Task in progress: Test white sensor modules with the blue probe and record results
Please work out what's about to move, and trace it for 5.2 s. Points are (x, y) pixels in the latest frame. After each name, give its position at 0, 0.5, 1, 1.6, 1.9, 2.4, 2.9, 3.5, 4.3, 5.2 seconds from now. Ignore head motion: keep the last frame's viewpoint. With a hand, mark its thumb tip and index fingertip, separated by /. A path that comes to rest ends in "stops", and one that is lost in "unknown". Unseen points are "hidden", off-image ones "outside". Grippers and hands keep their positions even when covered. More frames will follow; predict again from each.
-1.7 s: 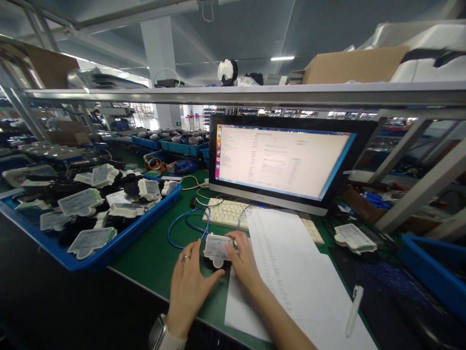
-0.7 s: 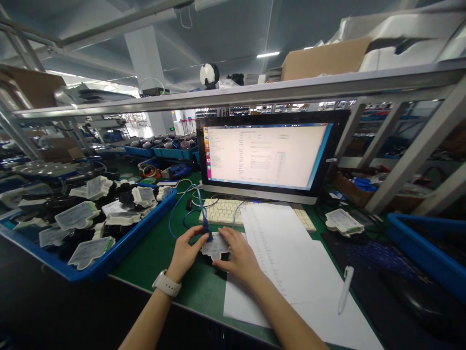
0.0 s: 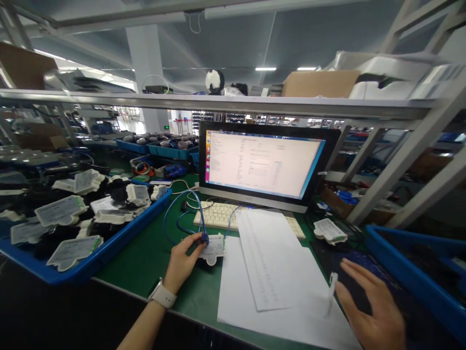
blue probe with cable: (204, 235) (202, 239) (203, 241) (203, 241) (203, 241) (203, 241) (201, 239) (175, 261) stops
white pen: (331, 293) (331, 293) (331, 293) (331, 293) (331, 293) (331, 293) (331, 293) (328, 289) (303, 308) (304, 312)
left hand: (203, 244)/(203, 237) (202, 248)/(202, 239) (202, 249)/(202, 238) (201, 249)/(202, 239) (202, 248)/(203, 238) (202, 248)/(203, 238) (200, 248)/(199, 239) (188, 281)/(187, 262) outside/(264, 311) outside/(263, 312)
right hand: (338, 285)/(339, 268) (370, 298)/(371, 282) (371, 297)/(366, 280) (371, 296)/(366, 279) (372, 297)/(367, 280) (372, 297)/(367, 279) (371, 296)/(372, 277) (318, 288)/(340, 306) (275, 297)/(287, 314) (277, 300)/(289, 317)

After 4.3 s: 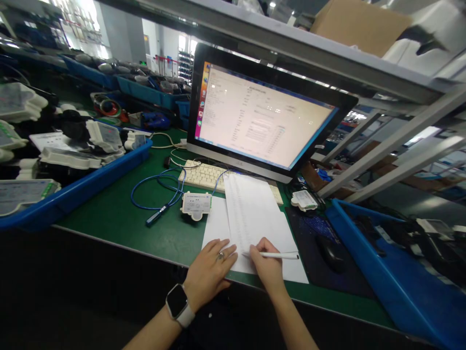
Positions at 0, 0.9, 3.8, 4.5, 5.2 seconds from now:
left hand: (227, 284)/(240, 257) (228, 285)/(240, 257) (239, 261)/(243, 253) (229, 285)/(247, 257) (230, 286)/(248, 257)

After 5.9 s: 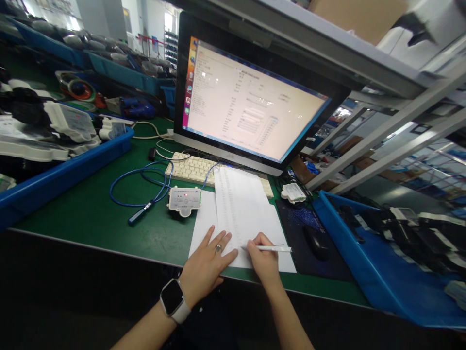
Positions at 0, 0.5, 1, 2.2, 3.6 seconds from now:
white pen: (269, 248) (270, 248) (271, 249) (280, 289) (276, 229)
printed record sheet: (245, 213) (245, 213) (245, 213) (251, 231) (248, 252)
left hand: (219, 280)/(239, 252) (218, 279)/(239, 252) (220, 281)/(239, 252) (203, 236)/(208, 212) (193, 223)/(208, 221)
right hand: (250, 242)/(257, 253) (251, 241)/(258, 252) (252, 241)/(260, 252) (266, 271)/(267, 251) (281, 221)/(273, 212)

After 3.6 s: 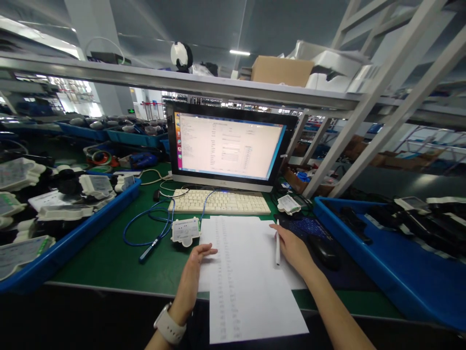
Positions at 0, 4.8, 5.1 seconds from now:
white sensor module: hidden (228, 225) (184, 247)
printed record sheet: (249, 272) (245, 260) (245, 260)
left hand: (193, 250)/(209, 248) (187, 266)/(171, 245) (186, 263)/(162, 240)
right hand: (280, 236)/(271, 228) (230, 212)/(231, 227) (192, 220)/(200, 234)

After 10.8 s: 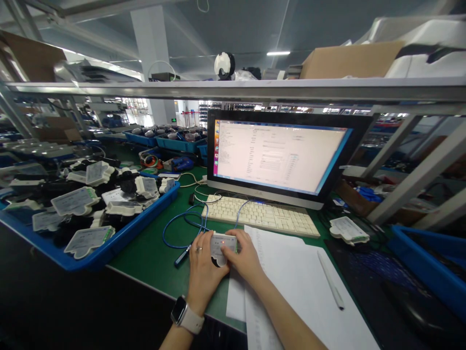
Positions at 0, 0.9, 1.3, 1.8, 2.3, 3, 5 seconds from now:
blue probe with cable: (182, 257) (187, 252) (188, 241) (216, 233) (213, 238) stops
left hand: (220, 255)/(212, 233) (187, 258)/(189, 248) (191, 248)/(193, 241) (215, 240)/(215, 231) (214, 247)/(215, 236) stops
right hand: (226, 246)/(226, 238) (233, 238)/(225, 236) (233, 237)/(225, 236) (233, 237)/(225, 236) (337, 249)/(329, 233) (397, 301)/(396, 283) unknown

